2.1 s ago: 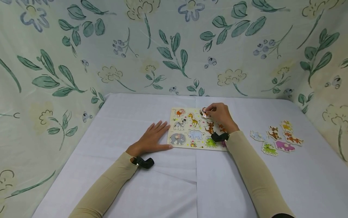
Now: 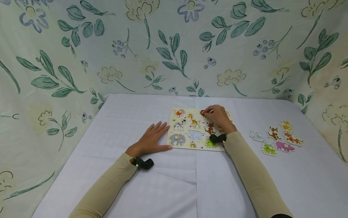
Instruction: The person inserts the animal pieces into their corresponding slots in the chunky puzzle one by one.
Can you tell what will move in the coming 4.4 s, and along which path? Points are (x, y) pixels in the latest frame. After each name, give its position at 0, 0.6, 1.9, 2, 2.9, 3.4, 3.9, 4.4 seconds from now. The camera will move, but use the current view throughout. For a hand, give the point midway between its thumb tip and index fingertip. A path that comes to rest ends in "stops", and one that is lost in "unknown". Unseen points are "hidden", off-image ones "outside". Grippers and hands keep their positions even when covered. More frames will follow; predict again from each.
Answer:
right hand: (207, 113) (207, 113) (210, 112) (211, 111) (221, 106) (231, 106) (240, 107) (248, 110)

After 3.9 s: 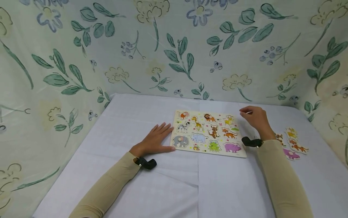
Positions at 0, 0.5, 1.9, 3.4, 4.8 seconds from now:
right hand: (244, 112) (253, 115) (277, 114) (298, 123) (297, 131)

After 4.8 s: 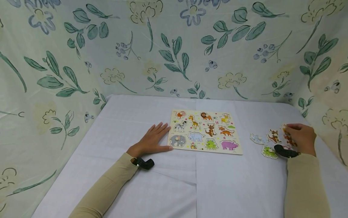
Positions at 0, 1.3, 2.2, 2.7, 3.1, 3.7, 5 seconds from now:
yellow animal puzzle piece: (286, 129) (286, 129) (285, 129) (284, 128) (282, 127) (272, 123) (256, 120)
right hand: (291, 127) (292, 128) (292, 127) (290, 127) (288, 125) (278, 120) (261, 117)

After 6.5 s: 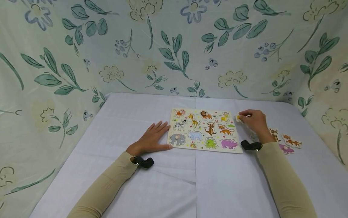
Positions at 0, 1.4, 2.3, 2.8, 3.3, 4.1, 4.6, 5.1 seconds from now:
yellow animal puzzle piece: (239, 118) (232, 113) (226, 117) stops
right hand: (244, 115) (236, 110) (231, 113) (229, 115) stops

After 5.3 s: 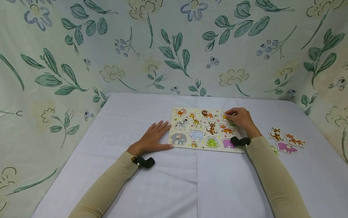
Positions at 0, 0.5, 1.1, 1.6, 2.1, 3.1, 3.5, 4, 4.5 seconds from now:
right hand: (230, 115) (230, 115) (230, 115) (232, 114) (234, 112) (241, 109) (247, 112) (253, 116) (257, 116)

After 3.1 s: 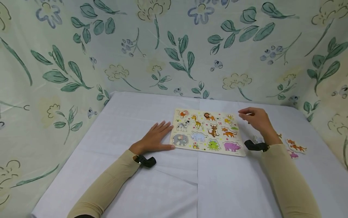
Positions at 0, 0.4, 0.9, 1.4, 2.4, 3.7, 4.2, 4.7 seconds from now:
right hand: (243, 113) (249, 116) (256, 120) (259, 121) (274, 125) (280, 132) (282, 134) (281, 136)

